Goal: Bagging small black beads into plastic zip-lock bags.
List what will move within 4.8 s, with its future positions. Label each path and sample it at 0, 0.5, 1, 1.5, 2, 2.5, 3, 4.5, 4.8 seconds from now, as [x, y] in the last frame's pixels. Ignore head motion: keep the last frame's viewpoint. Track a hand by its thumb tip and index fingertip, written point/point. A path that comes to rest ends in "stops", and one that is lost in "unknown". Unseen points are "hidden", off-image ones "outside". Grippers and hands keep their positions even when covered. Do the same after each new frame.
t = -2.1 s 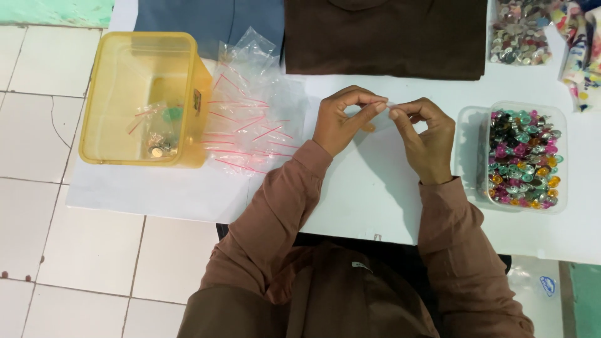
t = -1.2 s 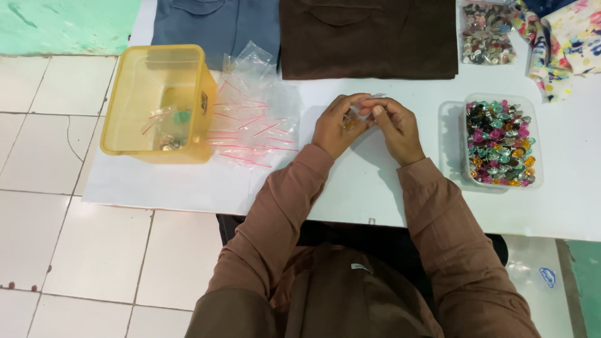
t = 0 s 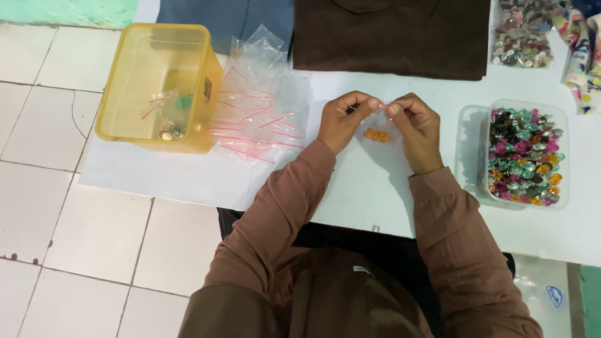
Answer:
small zip-lock bag of orange beads: [380, 123] [383, 116] [387, 108] [385, 110] [384, 112] [382, 111] [378, 127] [166, 112] [173, 114]
left hand: [378, 98]/[381, 103] [373, 96]/[377, 100] [380, 106]/[380, 100] [385, 114]/[382, 102] [386, 112]/[383, 104] [376, 106]/[376, 104] [372, 123]/[374, 122] [169, 134]/[161, 149] [171, 122]/[165, 141]
right hand: [390, 105]/[386, 110] [402, 100]/[394, 109] [406, 97]/[400, 98] [385, 107]/[388, 102] [385, 106]/[388, 103] [385, 106]/[384, 106] [375, 132]/[377, 128] [254, 160]/[232, 128] [365, 152]/[362, 129]

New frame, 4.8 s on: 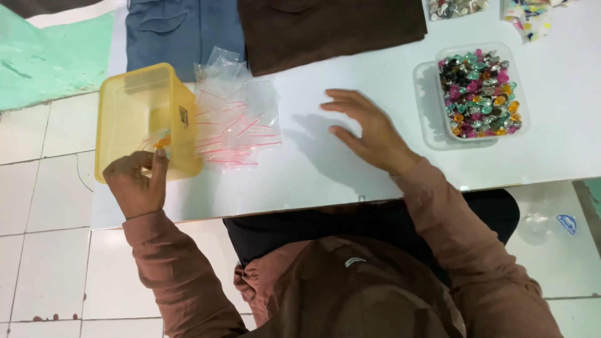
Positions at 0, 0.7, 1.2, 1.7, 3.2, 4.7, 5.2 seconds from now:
left hand: [159, 149]/[158, 167] [476, 132]/[455, 68] [436, 81]/[455, 65] [439, 81]/[449, 81] [452, 63]/[459, 48] [346, 91]/[353, 81] [449, 73]/[472, 63]
right hand: [331, 127]/[322, 107] [474, 90]/[463, 79] [474, 76]/[464, 73] [493, 67]/[477, 63] [468, 70]/[463, 61] [397, 97]/[393, 87] [488, 75]/[475, 64]

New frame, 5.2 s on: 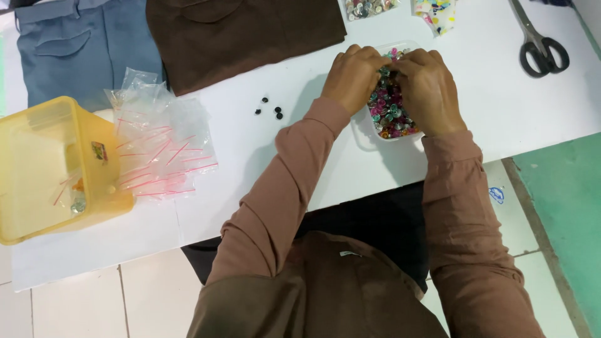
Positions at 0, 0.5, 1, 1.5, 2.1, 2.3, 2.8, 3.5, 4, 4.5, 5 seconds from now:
left hand: [371, 72]/[390, 61] [372, 66]/[385, 51] [355, 64]/[370, 73] [346, 70]/[369, 76] [376, 56]/[390, 49] [381, 55]/[393, 50] [387, 51]/[393, 45] [378, 50]/[384, 43] [385, 56]/[385, 52] [360, 75]/[375, 81] [384, 76]/[388, 76]
right hand: [404, 73]/[391, 64] [401, 79]/[393, 68] [408, 67]/[405, 58] [407, 63]/[407, 54] [402, 80]/[385, 69] [398, 76]/[389, 67] [400, 66]/[398, 57] [394, 74]/[384, 64] [408, 65]/[410, 54] [423, 78]/[405, 73] [418, 80]/[404, 71]

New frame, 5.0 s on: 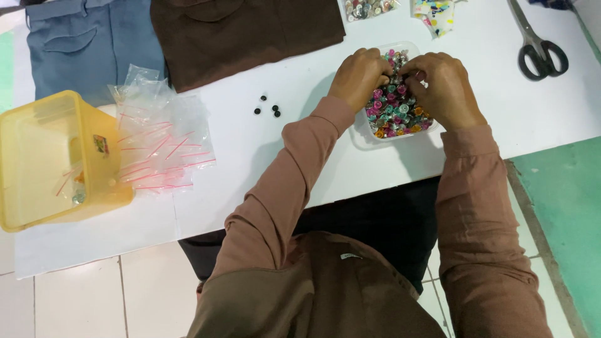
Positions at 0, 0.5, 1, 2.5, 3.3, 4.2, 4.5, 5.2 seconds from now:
left hand: [382, 78]/[386, 78] [387, 69]/[393, 64] [388, 71]/[391, 61] [391, 70]/[388, 64] [261, 102]/[263, 96] [361, 90]/[369, 87] [348, 86]/[360, 98] [366, 91]/[378, 80]
right hand: [414, 82]/[400, 72] [405, 73]/[403, 63] [402, 73]/[399, 61] [398, 74]/[396, 62] [282, 104]/[274, 98] [394, 81]/[382, 69] [389, 95]/[373, 84] [395, 82]/[382, 67]

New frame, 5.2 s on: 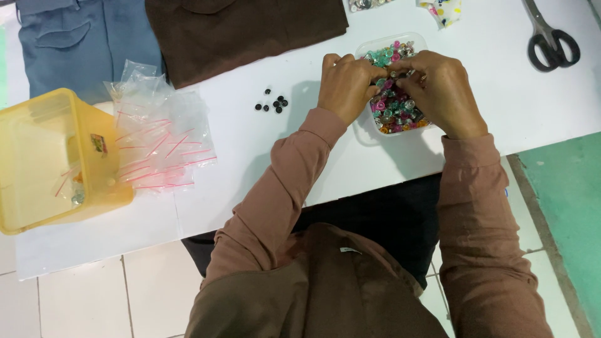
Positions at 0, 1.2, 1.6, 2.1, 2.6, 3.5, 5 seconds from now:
left hand: [373, 88]/[386, 77] [267, 100]/[274, 92] [286, 125]/[269, 73] [286, 119]/[269, 74] [285, 119]/[268, 72] [278, 113]/[265, 73] [266, 104]/[271, 88]
right hand: [405, 80]/[392, 65] [301, 106]/[295, 85] [306, 111]/[318, 75] [302, 105]/[318, 65] [285, 128]/[271, 88] [279, 95]/[269, 87] [286, 104]/[279, 97]

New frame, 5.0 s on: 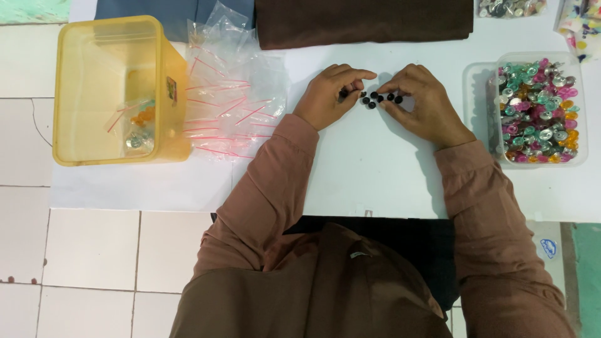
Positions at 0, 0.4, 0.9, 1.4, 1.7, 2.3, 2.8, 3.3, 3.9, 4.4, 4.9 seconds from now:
cluster of small black beads: [373, 100] [373, 100] [373, 100] [373, 100] [373, 100] [367, 100] [367, 102] [378, 98] hidden hidden [387, 91]
left hand: [356, 93]/[373, 78] [351, 80]/[367, 70] [343, 95]/[343, 90] [347, 95]/[354, 88] [347, 94]/[358, 81] [358, 103]/[364, 89] [352, 96]/[362, 82] [351, 96]/[361, 83] [344, 92]/[356, 79] [356, 100]/[354, 97] [358, 106]/[361, 94]
right hand: [383, 100]/[380, 91] [384, 103]/[379, 88] [393, 106]/[382, 91] [389, 107]/[381, 91] [395, 90]/[389, 84] [375, 99]/[372, 94] [371, 101]/[373, 96] [374, 98]/[374, 96] [365, 100]/[352, 93] [375, 95]/[366, 87] [381, 94]/[378, 81]

